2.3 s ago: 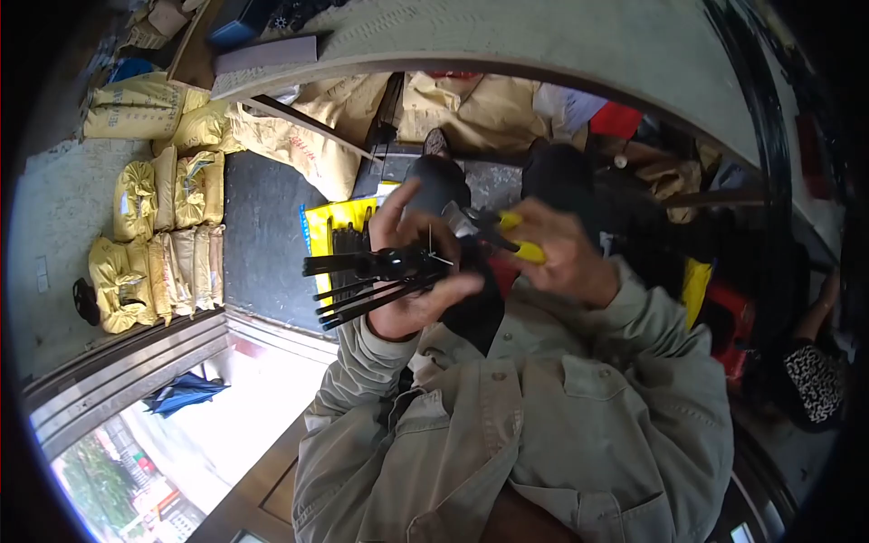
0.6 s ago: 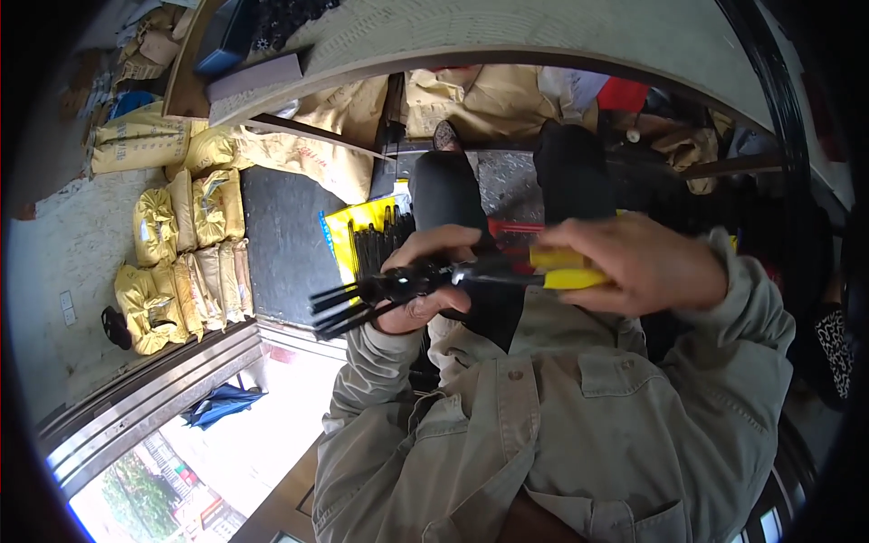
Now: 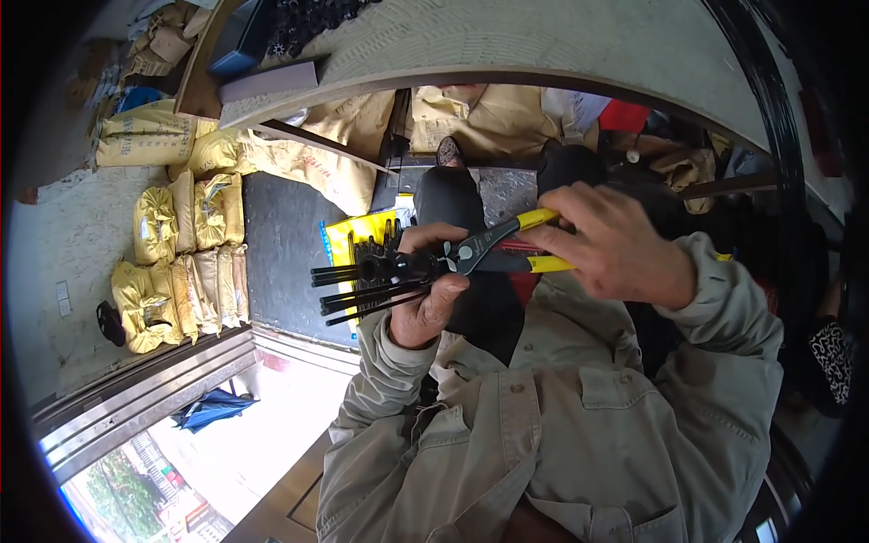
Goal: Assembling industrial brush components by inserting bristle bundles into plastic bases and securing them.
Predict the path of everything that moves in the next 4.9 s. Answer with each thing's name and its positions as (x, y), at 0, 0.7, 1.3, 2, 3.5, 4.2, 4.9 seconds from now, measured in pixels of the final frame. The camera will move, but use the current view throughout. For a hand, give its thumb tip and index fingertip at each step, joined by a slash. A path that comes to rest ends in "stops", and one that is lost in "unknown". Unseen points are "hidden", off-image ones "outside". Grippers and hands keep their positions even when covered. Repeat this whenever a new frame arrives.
yellow-handled end-cutting pliers: (509, 247) (471, 292) (490, 227) outside (502, 150) (511, 218) (481, 232)
bundle of black metal ribs with sleeve: (382, 277) (377, 210) (360, 230) (375, 217) (375, 251) (412, 276) (369, 271)
left hand: (455, 286)/(451, 231) (354, 229)/(451, 212) (351, 250)/(420, 215) (368, 218)/(424, 190) (379, 251)/(433, 227) (424, 284)/(428, 260) (381, 267)/(434, 249)
right hand: (557, 251)/(535, 232) (517, 316)/(514, 329) (524, 259)/(527, 237) outside (440, 247)/(448, 232) (462, 285)/(467, 281) (467, 247)/(467, 241)

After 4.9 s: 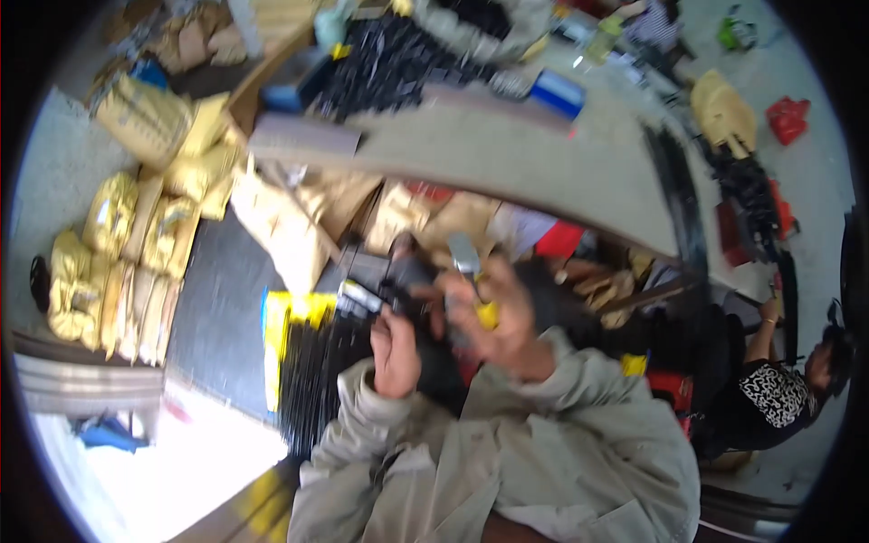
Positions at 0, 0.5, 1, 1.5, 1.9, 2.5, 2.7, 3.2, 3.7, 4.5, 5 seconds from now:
yellow-handled end-cutting pliers: (477, 288) (503, 306) (503, 286) (488, 305) (500, 321) (491, 289) (529, 189) (567, 178) stops
bundle of black metal ribs with sleeve: (379, 308) (399, 317) (395, 305) (393, 309) (390, 310) (400, 299) (410, 307) (414, 267) (423, 260) (421, 256) (394, 285)
left hand: (393, 306)/(433, 301) (419, 319)/(443, 297) (413, 312)/(435, 284) (419, 301)/(441, 285) (402, 314)/(448, 304) (408, 297)/(426, 276) (419, 300)/(432, 286) (345, 254)/(366, 245) (318, 246)/(349, 230) (259, 263)/(300, 239) (180, 250)/(217, 241)
right hand: (460, 301)/(463, 295) (526, 291)/(521, 278) (530, 268)/(518, 250) (518, 293)/(516, 277) (530, 326)/(518, 313) (518, 296)/(516, 273) (542, 211)/(552, 190) (773, 383)/(753, 373) unknown

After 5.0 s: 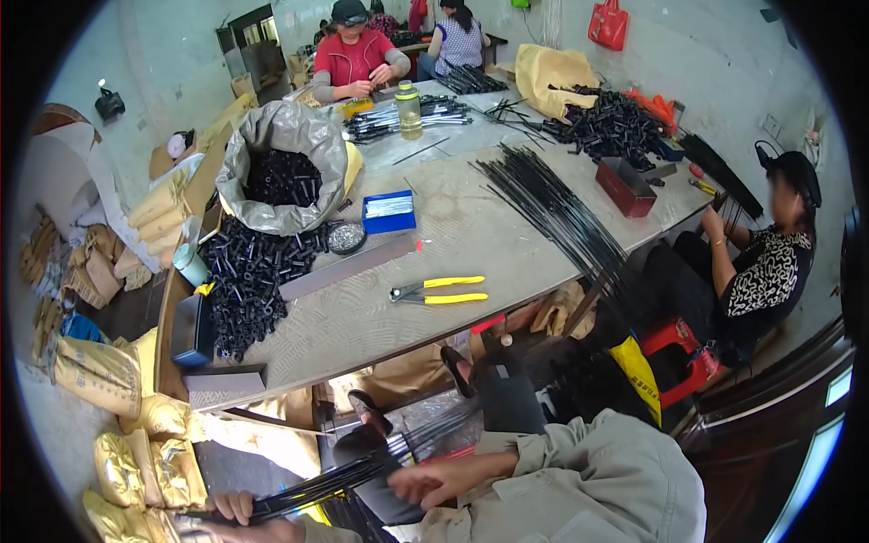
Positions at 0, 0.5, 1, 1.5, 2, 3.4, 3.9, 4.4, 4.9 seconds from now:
bundle of black metal ribs with sleeve: (346, 478) (443, 415) (407, 456) (372, 442) (384, 435) (396, 470) (351, 471) (358, 455) (352, 396)
black plastic notched hub: hidden hidden hidden hidden hidden hidden hidden (286, 314) (345, 375)
left hand: (198, 525)/(215, 510) (368, 427)/(395, 421) (410, 466)/(384, 435) (383, 447)/(373, 436) (382, 445)/(380, 441) (392, 483)/(389, 474) (369, 468)/(352, 452) (365, 460)/(359, 447) (366, 396)/(348, 381)
right hand: (429, 512)/(406, 496) (502, 433)/(487, 430) (413, 470)/(390, 460) (388, 447)/(374, 426) (399, 432)/(382, 423) (409, 487)/(386, 462) (337, 421)/(342, 415) (284, 319)/(279, 307) (358, 373)/(350, 366)

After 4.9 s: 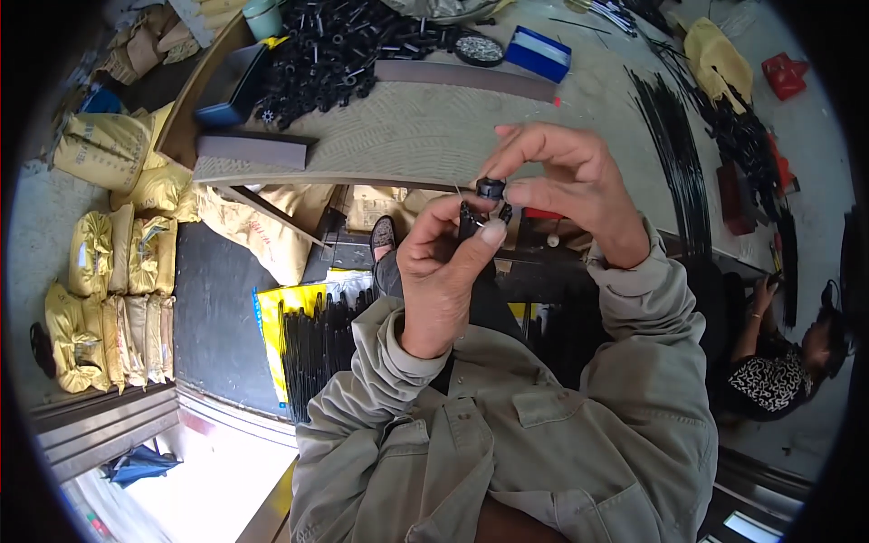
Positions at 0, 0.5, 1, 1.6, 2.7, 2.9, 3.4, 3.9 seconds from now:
bundle of black metal ribs with sleeve: (475, 220) (521, 216) (508, 219) (489, 218) (469, 279) (446, 292) (422, 307) (412, 307)
black plastic notched hub: (490, 189) (535, 192) (532, 190) (499, 190) (465, 251) (439, 263) (430, 295) (418, 301)
left hand: (496, 230)/(481, 198) (539, 227)/(526, 200) (529, 226)/(511, 195) (491, 230)/(486, 194) (457, 276)/(453, 235) (436, 288)/(428, 251) (420, 318)/(420, 283) (413, 319)/(415, 296)
right hand: (515, 195)/(504, 180) (555, 193)/(552, 183) (530, 211)/(537, 180) (513, 205)/(507, 183) (480, 284)/(482, 256) (449, 308)/(461, 275) (442, 329)/(452, 297) (437, 318)/(446, 295)

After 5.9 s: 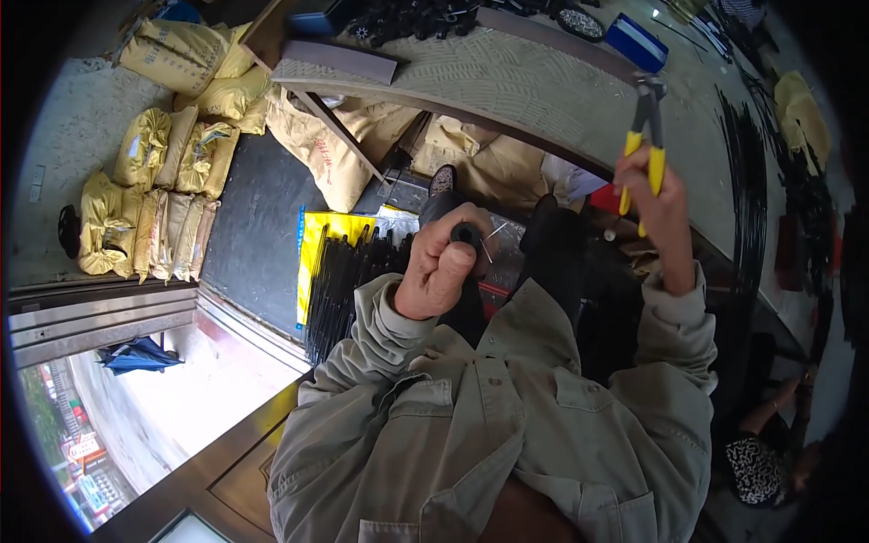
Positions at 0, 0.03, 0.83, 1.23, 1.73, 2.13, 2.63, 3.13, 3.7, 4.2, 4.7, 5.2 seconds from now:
yellow-handled end-cutting pliers: (646, 145) (631, 148) (536, 250) (556, 312) (557, 302) (543, 263) (548, 286) (553, 193) (575, 1) (573, 4) (577, 1) (566, 107)
bundle of black metal ribs with sleeve: (462, 248) (460, 249) (449, 249) (472, 301) (472, 290) (468, 272) (484, 241) (443, 207) (451, 220) (446, 221) (441, 223) (448, 209)
black plastic notched hub: (466, 236) (464, 237) (451, 237) (467, 295) (470, 283) (471, 262) (490, 231) (443, 195) (451, 211) (447, 211) (442, 212) (447, 195)
left hand: (453, 255)/(488, 249) (452, 254)/(487, 250) (453, 253)/(471, 223) (490, 345)/(514, 274) (499, 342)/(516, 269) (504, 290)/(505, 240) (470, 236)/(517, 216) (424, 192)/(480, 187) (442, 207)/(480, 200) unknown
right hand: (630, 163)/(630, 157) (617, 178)/(615, 167) (556, 225)/(564, 214) (569, 315)/(566, 264) (599, 330)/(578, 295) (571, 274)/(564, 247) (586, 330)/(568, 346) (558, 225)/(540, 244) (575, 24)/(587, 20) (578, 26)/(586, 20) (584, 20)/(591, 12) (543, 146)/(528, 147)

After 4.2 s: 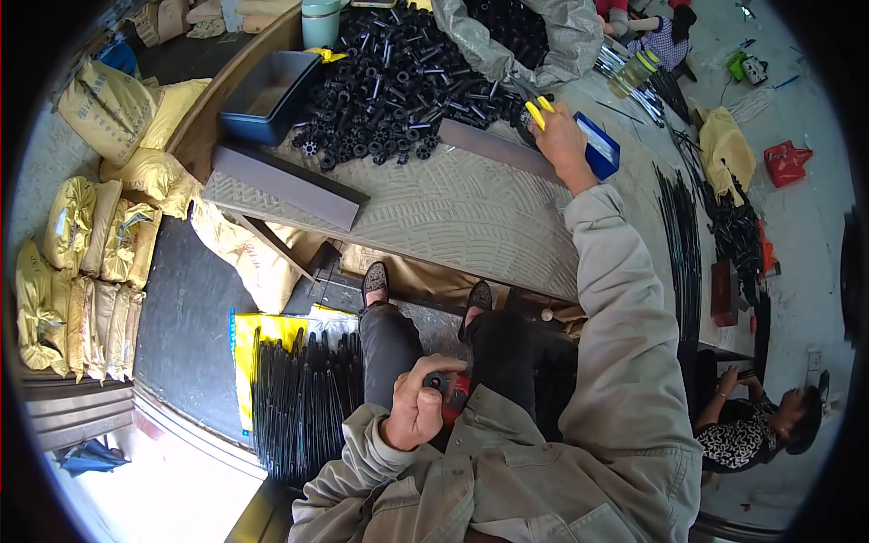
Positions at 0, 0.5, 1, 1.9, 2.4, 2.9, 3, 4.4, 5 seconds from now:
yellow-handled end-cutting pliers: (535, 105) (540, 103) (569, 298) (519, 404) (560, 401) (560, 396) (538, 393) (507, 404) (545, 424)
bundle of black metal ribs with sleeve: (443, 405) (440, 408) (454, 408) (474, 433) (481, 446) (472, 451) (451, 447) (446, 436) (470, 451)
black plastic notched hub: (442, 395) (439, 397) (452, 395) (473, 423) (479, 436) (470, 442) (448, 439) (444, 428) (469, 444)
right hand: (533, 127)/(541, 119) (542, 123)/(550, 112) (541, 335)/(523, 331) (512, 412)/(519, 406) (502, 445)/(506, 427) (487, 445)/(492, 432) (470, 440)/(474, 430) (547, 400)/(540, 390) (575, 434)/(562, 429)

